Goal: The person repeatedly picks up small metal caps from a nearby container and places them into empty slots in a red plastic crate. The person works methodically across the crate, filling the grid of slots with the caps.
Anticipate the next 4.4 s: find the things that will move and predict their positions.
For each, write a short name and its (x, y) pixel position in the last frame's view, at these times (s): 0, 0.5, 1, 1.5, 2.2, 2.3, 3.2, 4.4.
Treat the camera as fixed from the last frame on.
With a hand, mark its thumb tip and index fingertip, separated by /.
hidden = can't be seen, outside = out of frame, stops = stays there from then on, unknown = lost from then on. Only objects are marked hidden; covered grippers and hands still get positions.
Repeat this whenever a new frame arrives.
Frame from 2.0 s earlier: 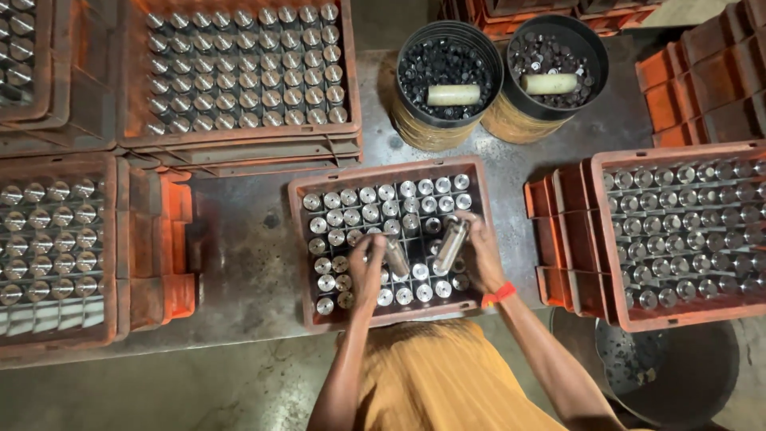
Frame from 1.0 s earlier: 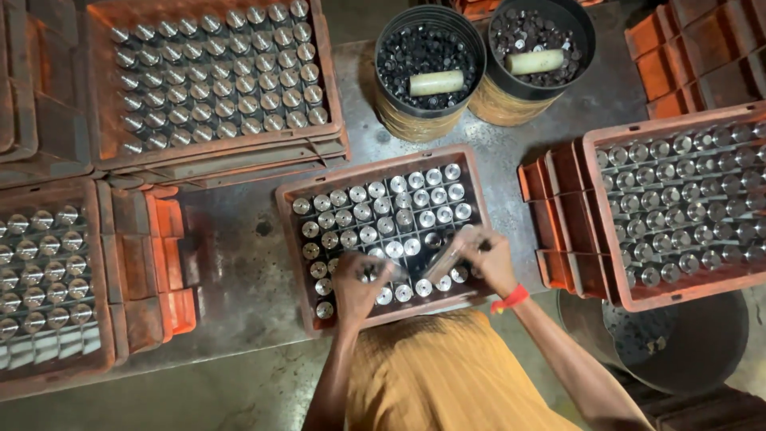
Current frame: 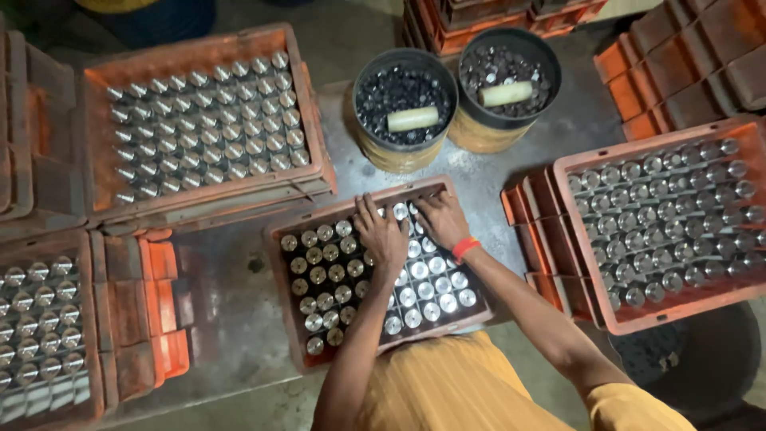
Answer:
steel cylinder: (433, 204) (451, 202) (418, 207) stops
steel cylinder: hidden hidden hidden (381, 222) (406, 229) stops
steel cylinder: (422, 225) (422, 225) (430, 225) (439, 225) (424, 225) stops
left hand: (407, 220)/(389, 205) (381, 200)/(383, 200) (406, 222)/(403, 210) (391, 209)/(387, 212) (411, 232)/(393, 221) (415, 229)/(395, 224) (404, 234)/(402, 226) (412, 265)/(414, 255)
right hand: (416, 216)/(414, 198) (476, 176)/(453, 180) (429, 225)/(423, 209) (446, 219)/(446, 211) (430, 239)/(427, 229) (429, 245)/(429, 235) (426, 249)/(425, 239) (449, 262)/(444, 249)

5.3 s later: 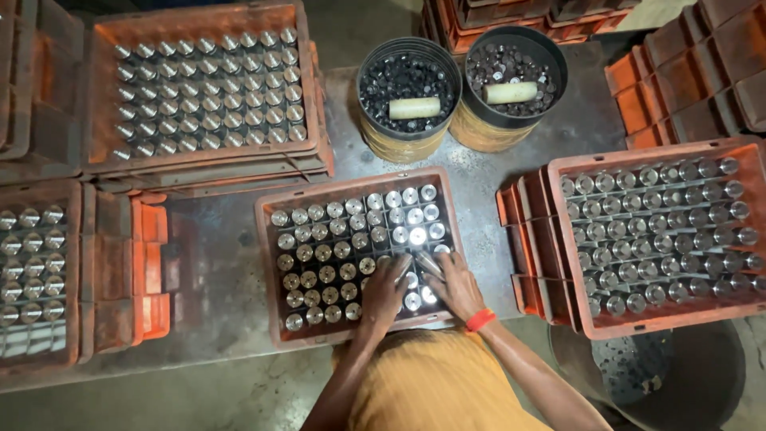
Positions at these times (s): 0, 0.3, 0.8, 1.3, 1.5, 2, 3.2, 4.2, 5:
steel cylinder: (410, 280) (410, 280) (394, 284) (401, 282) (404, 281) (411, 279) stops
steel cylinder: hidden hidden (449, 278) (432, 275) (425, 274) stops
left hand: (408, 277)/(404, 257) (403, 286)/(400, 275) (406, 278)/(398, 271) (406, 301)/(414, 283) (414, 280)/(416, 270) (443, 253)/(436, 246) (446, 210)/(432, 201) (412, 218)/(414, 198) (329, 259)/(328, 247)
right hand: (429, 276)/(435, 254) (431, 280)/(431, 268) (459, 270)/(459, 258) (437, 295)/(434, 277) (450, 287)/(452, 275) (453, 281)/(459, 268) (429, 240)/(435, 224) (440, 239)/(434, 217) (417, 192)/(427, 179)

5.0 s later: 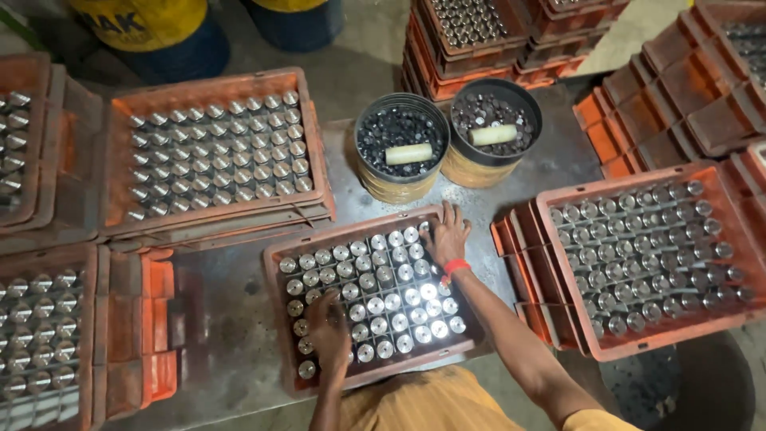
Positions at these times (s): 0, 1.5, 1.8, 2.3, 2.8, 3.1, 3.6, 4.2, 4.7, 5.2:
handful of small dark metal caps: hidden hidden hidden hidden (497, 110) (493, 114) (405, 280) (368, 339) (327, 367) (305, 386)
left hand: (338, 303)/(337, 291) (275, 329)/(267, 340) (266, 344)/(267, 357) (260, 351)/(266, 364) (274, 343)/(268, 356) (282, 342)/(274, 355) (298, 334)/(293, 345) (290, 346)/(281, 345) (321, 345)/(339, 326) (291, 379)/(301, 370)
right hand: (417, 231)/(425, 218) (472, 179)/(490, 160) (464, 94)/(479, 85) (465, 120)/(467, 106) (496, 82)/(488, 83) (492, 83)/(486, 85) (412, 252)/(406, 265) (365, 316)/(357, 321) (303, 370)/(304, 365) (313, 351)/(312, 341)

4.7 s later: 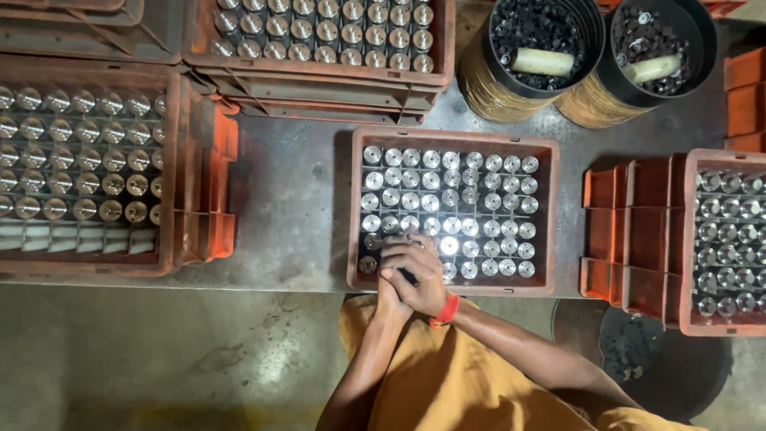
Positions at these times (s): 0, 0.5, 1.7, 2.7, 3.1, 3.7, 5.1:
handful of small dark metal caps: (401, 271) (362, 281) (352, 287) (357, 280) (372, 271) (359, 270) (365, 247)
left hand: (390, 247)/(412, 234) (350, 271)/(361, 265) (339, 275)/(351, 267) (342, 263)/(352, 262) (354, 246)/(357, 235) (344, 253)/(353, 254) (357, 234)/(361, 231)
right hand: (386, 268)/(389, 264) (385, 251)/(384, 241) (376, 243)/(376, 238) (372, 220)/(372, 214) (375, 262)/(368, 251) (371, 193)/(372, 188) (366, 232)/(360, 225)

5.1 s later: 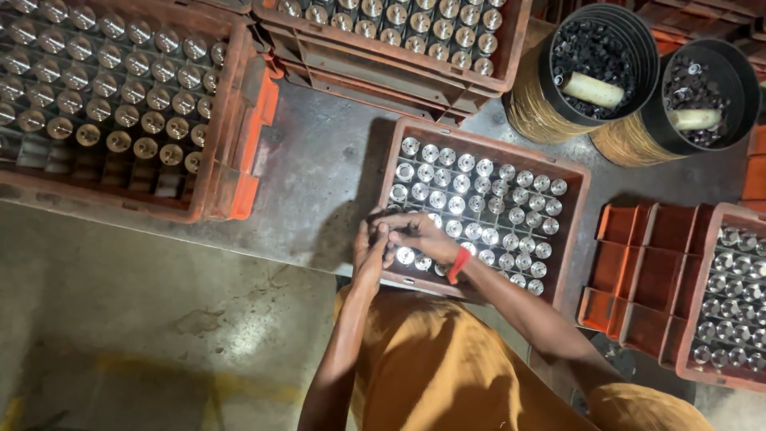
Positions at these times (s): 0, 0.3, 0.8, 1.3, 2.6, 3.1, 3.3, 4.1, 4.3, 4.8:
handful of small dark metal caps: (383, 237) (362, 249) (364, 257) (366, 265) (379, 266) (383, 263) (384, 263) (380, 259) (382, 252) (392, 237)
left hand: (379, 223)/(382, 220) (354, 232)/(361, 226) (373, 241)/(373, 225) (354, 249)/(369, 248) (375, 247)/(382, 248) (380, 247)/(387, 244) (381, 247)/(384, 244) (371, 238)/(380, 240) (379, 232)/(385, 228) (390, 228)/(392, 217)
right hand: (390, 223)/(384, 215) (411, 155)/(416, 146) (408, 181)/(408, 183) (412, 261)/(412, 255) (409, 234)/(410, 231) (416, 228)/(417, 222) (410, 216)/(410, 212) (419, 189)/(422, 186) (426, 187)/(424, 183) (429, 177)/(430, 173)

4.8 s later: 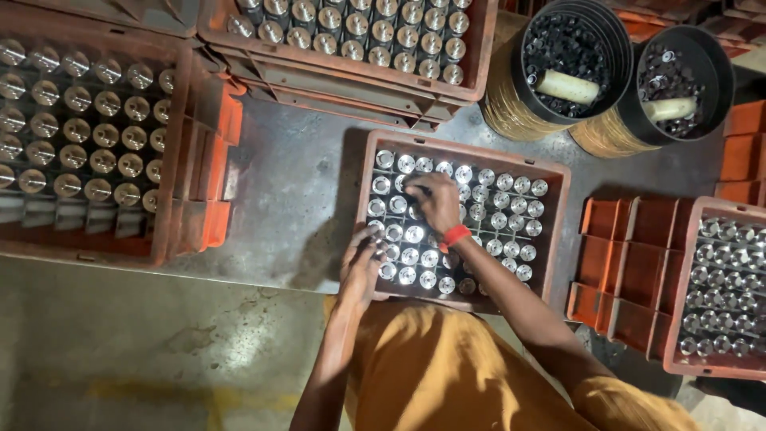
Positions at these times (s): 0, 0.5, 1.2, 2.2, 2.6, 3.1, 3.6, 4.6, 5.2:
handful of small dark metal caps: hidden hidden hidden hidden hidden hidden (665, 67) (695, 88) (457, 258)
left hand: (371, 242)/(373, 230) (377, 234)/(375, 219) (329, 231)/(373, 209) (337, 258)/(351, 245) (355, 237)/(329, 231) (349, 234)/(319, 230) (353, 235)/(323, 231) (355, 235)/(328, 230) (383, 250)/(383, 243)
right hand: (407, 186)/(408, 182) (390, 227)/(383, 224) (410, 155)/(413, 150) (404, 280)/(402, 275) (541, 186)/(544, 180) (627, 66)/(643, 46) (659, 42)/(649, 56) (728, 49)/(710, 59) (454, 237)/(447, 240)

